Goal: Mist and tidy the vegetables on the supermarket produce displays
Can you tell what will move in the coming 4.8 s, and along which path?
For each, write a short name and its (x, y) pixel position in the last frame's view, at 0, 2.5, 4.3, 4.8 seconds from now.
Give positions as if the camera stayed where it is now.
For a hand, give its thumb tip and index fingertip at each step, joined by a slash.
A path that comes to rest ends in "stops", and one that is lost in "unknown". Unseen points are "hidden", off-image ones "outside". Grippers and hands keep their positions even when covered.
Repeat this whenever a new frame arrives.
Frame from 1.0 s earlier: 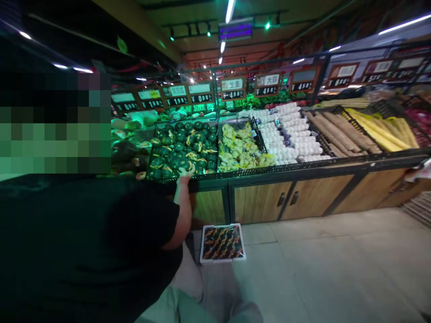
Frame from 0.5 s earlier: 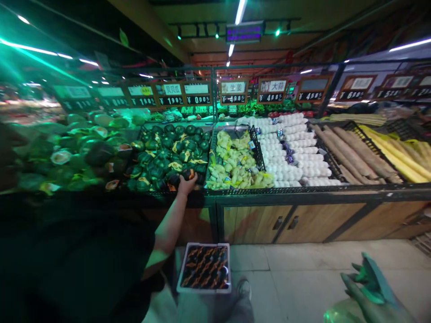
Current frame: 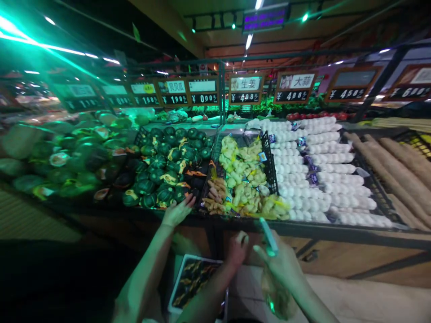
translucent green spray bottle: (276, 280) (278, 182) hidden hidden
left hand: (244, 231)/(242, 229) (225, 198)/(226, 200) (255, 201)/(254, 205) (255, 200)/(252, 202)
right hand: (261, 244)/(263, 231) (272, 157)/(275, 152) unknown

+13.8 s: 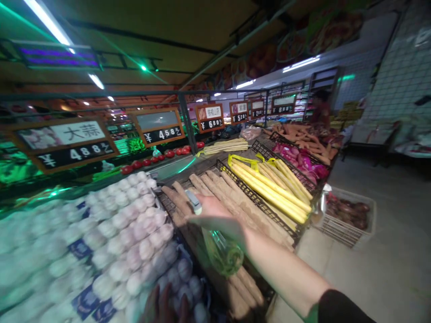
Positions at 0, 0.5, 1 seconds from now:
translucent green spray bottle: (218, 244) (319, 259) (372, 284)
right hand: (191, 215)/(192, 200) (283, 240)/(276, 226) (331, 247)/(328, 240)

